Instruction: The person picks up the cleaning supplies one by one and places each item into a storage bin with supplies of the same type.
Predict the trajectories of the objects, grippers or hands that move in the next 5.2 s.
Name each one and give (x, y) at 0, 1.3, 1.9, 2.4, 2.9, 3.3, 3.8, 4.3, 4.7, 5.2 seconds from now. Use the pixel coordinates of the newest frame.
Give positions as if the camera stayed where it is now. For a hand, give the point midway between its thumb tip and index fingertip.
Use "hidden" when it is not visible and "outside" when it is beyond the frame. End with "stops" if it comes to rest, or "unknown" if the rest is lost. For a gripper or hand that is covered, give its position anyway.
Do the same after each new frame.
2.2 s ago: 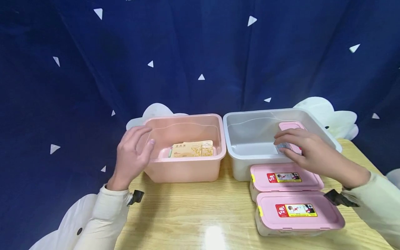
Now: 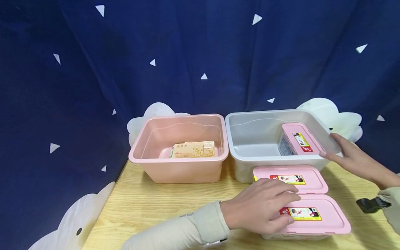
left hand: (296, 208) (299, 217) (299, 226) (297, 226) (294, 230) (297, 221) (297, 225) (300, 226) stops

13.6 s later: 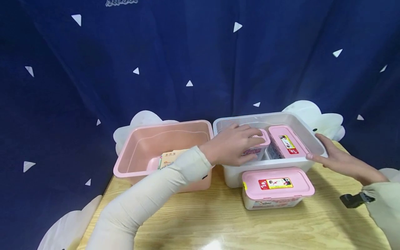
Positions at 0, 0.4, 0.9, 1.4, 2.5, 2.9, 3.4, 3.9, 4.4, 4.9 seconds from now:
pink-lidded laundry pod box: (276, 189) (276, 189) (276, 189) (278, 188) (278, 188) (277, 191) (276, 196) (276, 200) stops
left hand: (262, 148) (269, 173) (269, 194) (271, 192) (272, 195) (272, 199) (274, 200) (280, 204) stops

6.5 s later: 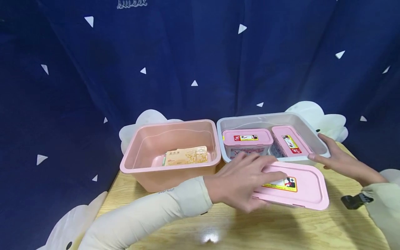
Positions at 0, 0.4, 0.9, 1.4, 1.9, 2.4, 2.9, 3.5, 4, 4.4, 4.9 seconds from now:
pink-lidded laundry pod box: (279, 186) (270, 160) (261, 132) (260, 133) (259, 144) (255, 144) (255, 146) (255, 147) (255, 148) stops
left hand: (277, 189) (270, 161) (262, 132) (264, 132) (262, 145) (259, 146) (259, 148) (257, 149) (256, 150) (256, 151) (256, 154)

